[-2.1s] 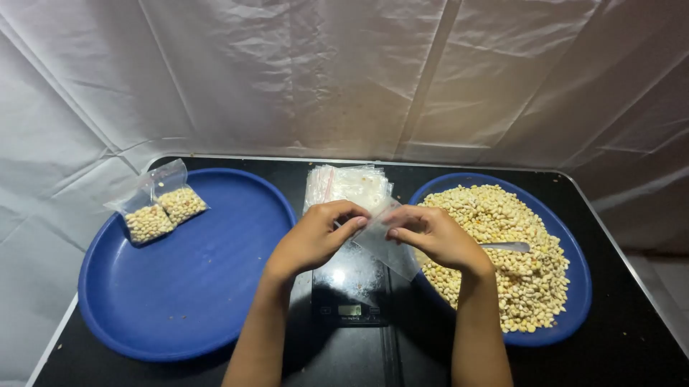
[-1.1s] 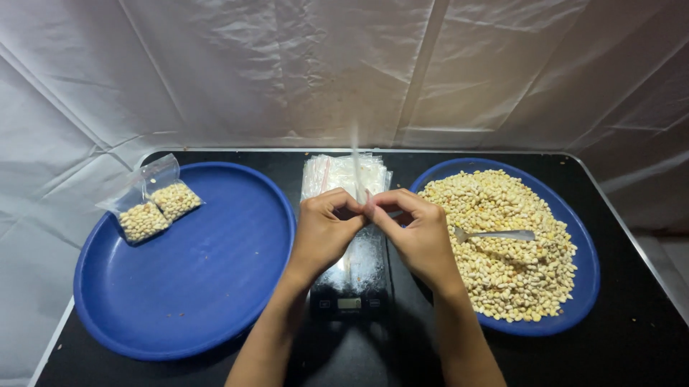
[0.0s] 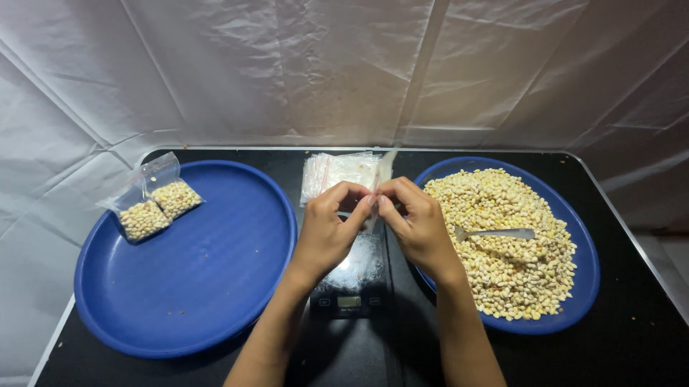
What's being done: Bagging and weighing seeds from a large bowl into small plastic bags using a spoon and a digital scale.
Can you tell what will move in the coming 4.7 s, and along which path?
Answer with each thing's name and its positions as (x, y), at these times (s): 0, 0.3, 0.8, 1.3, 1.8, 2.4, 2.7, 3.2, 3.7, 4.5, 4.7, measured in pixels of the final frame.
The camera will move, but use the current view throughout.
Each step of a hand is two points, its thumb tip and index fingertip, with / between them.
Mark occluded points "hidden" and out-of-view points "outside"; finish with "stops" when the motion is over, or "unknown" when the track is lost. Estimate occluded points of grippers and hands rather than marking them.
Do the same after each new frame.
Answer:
small clear zip bag: (382, 181) (382, 188) (383, 179) (365, 212) (371, 207) (365, 194) (370, 194) (362, 184) (367, 192) (370, 187) (368, 183)
left hand: (374, 197)/(372, 198) (360, 198)/(353, 205) (378, 209)/(373, 213) (345, 204)/(345, 201) (350, 195)/(349, 193) (349, 188)/(335, 198) (359, 193)/(344, 204) (338, 176)/(342, 176) (334, 173)/(333, 186) (324, 169)/(329, 177) (325, 176)/(294, 155)
right hand: (379, 196)/(375, 201) (380, 196)/(383, 201) (381, 190)/(382, 186) (390, 212)/(383, 206) (397, 195)/(403, 186) (414, 196)/(402, 183) (403, 192)/(404, 176) (411, 186)/(409, 184) (417, 188)/(416, 181) (417, 183)/(415, 176) (407, 183)/(403, 173)

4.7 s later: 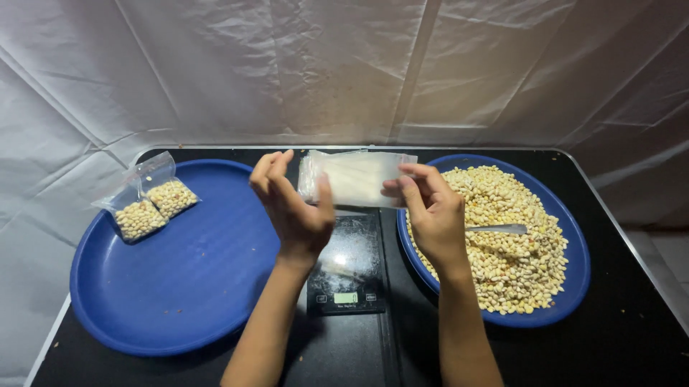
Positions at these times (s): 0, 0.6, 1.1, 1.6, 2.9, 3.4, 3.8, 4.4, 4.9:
small clear zip bag: (364, 180) (365, 206) (350, 193) (353, 195) (391, 221) (395, 223) (388, 217) (352, 224) (342, 246)
metal spoon: (491, 228) (485, 228) (482, 229) (488, 198) (500, 198) (491, 190) (422, 188) (404, 198) (508, 204)
left hand: (322, 174)/(291, 153) (394, 227)/(359, 171) (374, 199)/(354, 166) (378, 200)/(352, 169) (406, 236)/(390, 204) (409, 239)/(394, 205) (402, 233)/(384, 199) (375, 231)/(351, 205) (370, 259)/(336, 208)
right hand: (402, 179)/(398, 170) (453, 193)/(442, 187) (495, 225)/(508, 223) (502, 181)/(496, 189) (517, 191)/(510, 192) (499, 180)/(495, 183) (433, 174)/(430, 185) (415, 192)/(410, 192) (530, 190)/(519, 196)

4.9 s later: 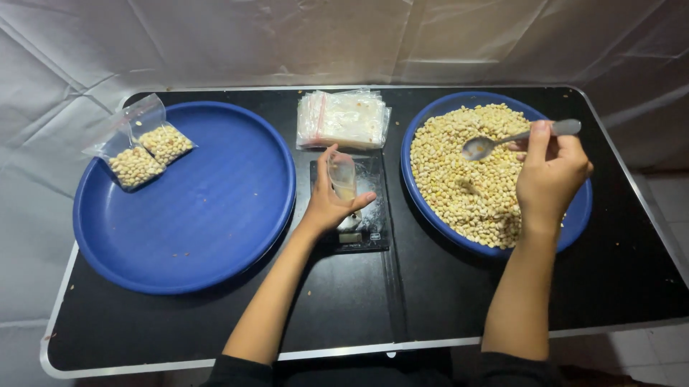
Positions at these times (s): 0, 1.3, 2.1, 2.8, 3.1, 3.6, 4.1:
metal spoon: (517, 137) (511, 179) (526, 165) (421, 129) (395, 140) (472, 117) (532, 149)
left hand: (372, 197)/(337, 147) (358, 187)/(337, 150) (367, 189)/(357, 155) (369, 192)/(362, 154) (369, 196)/(360, 155) (360, 196)/(362, 159) (353, 191)/(357, 161)
right hand: (542, 120)/(529, 128) (528, 175)/(518, 181) (552, 158)/(540, 162) (444, 108)/(434, 116) (409, 122)/(405, 133) (499, 96)/(488, 103) (547, 135)/(538, 149)

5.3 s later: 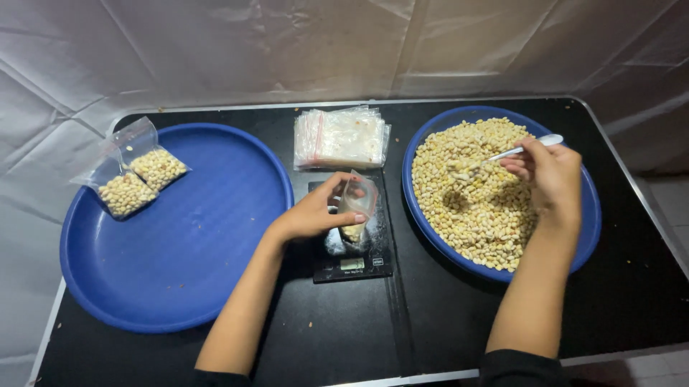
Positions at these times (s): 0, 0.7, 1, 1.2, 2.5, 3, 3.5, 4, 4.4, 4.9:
metal spoon: (506, 154) (392, 169) (394, 178) (471, 140) (516, 160) (504, 148) (408, 165) (495, 143) (560, 155) (497, 166)
right hand: (520, 139)/(513, 146) (404, 152)/(400, 159) (401, 178)/(396, 173) (493, 128)/(480, 139) (533, 147)/(527, 153) (522, 132)/(517, 136) (430, 147)/(425, 152) (520, 128)/(512, 132) (581, 141)/(573, 155) (503, 154)/(497, 162)

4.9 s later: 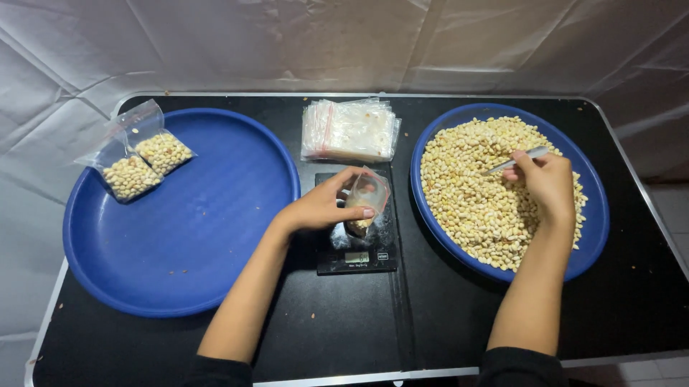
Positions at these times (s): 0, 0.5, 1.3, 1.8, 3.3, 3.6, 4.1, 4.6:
metal spoon: (508, 164) (523, 162) (498, 146) (401, 178) (497, 168) stops
left hand: (370, 213)/(373, 178) (372, 212)/(375, 177) (385, 217)/(379, 164) (382, 220)/(379, 166) (342, 195)/(360, 169) (302, 200)/(304, 164) (335, 194)/(329, 181) (373, 168)/(377, 167)
right hand: (515, 153)/(508, 161) (537, 150)/(532, 156) (516, 129)/(509, 137) (392, 171)/(387, 172) (364, 230)/(353, 167) (360, 216)/(358, 196) (376, 213)/(373, 190) (389, 218)/(386, 198)

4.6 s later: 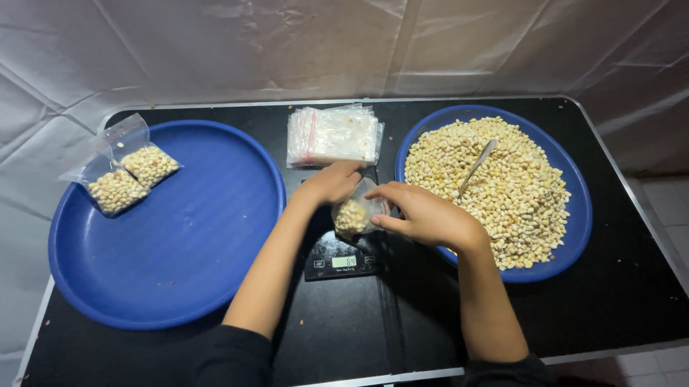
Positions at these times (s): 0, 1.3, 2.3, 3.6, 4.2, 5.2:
small clear zip bag: (355, 213) (341, 217) (343, 214) (346, 211) (350, 212) (343, 213)
metal spoon: (477, 167) (477, 167) (477, 167) (477, 167) (477, 167) (476, 151)
left hand: (358, 172)/(363, 171) (349, 262)/(334, 173) (364, 241)/(338, 180) (366, 242)/(345, 174) (369, 245)/(348, 175) (367, 231)/(342, 188)
right hand: (372, 221)/(369, 201) (345, 241)/(330, 211) (376, 158)/(381, 151) (372, 175)/(377, 175) (392, 196)/(386, 187) (457, 155)/(462, 162)

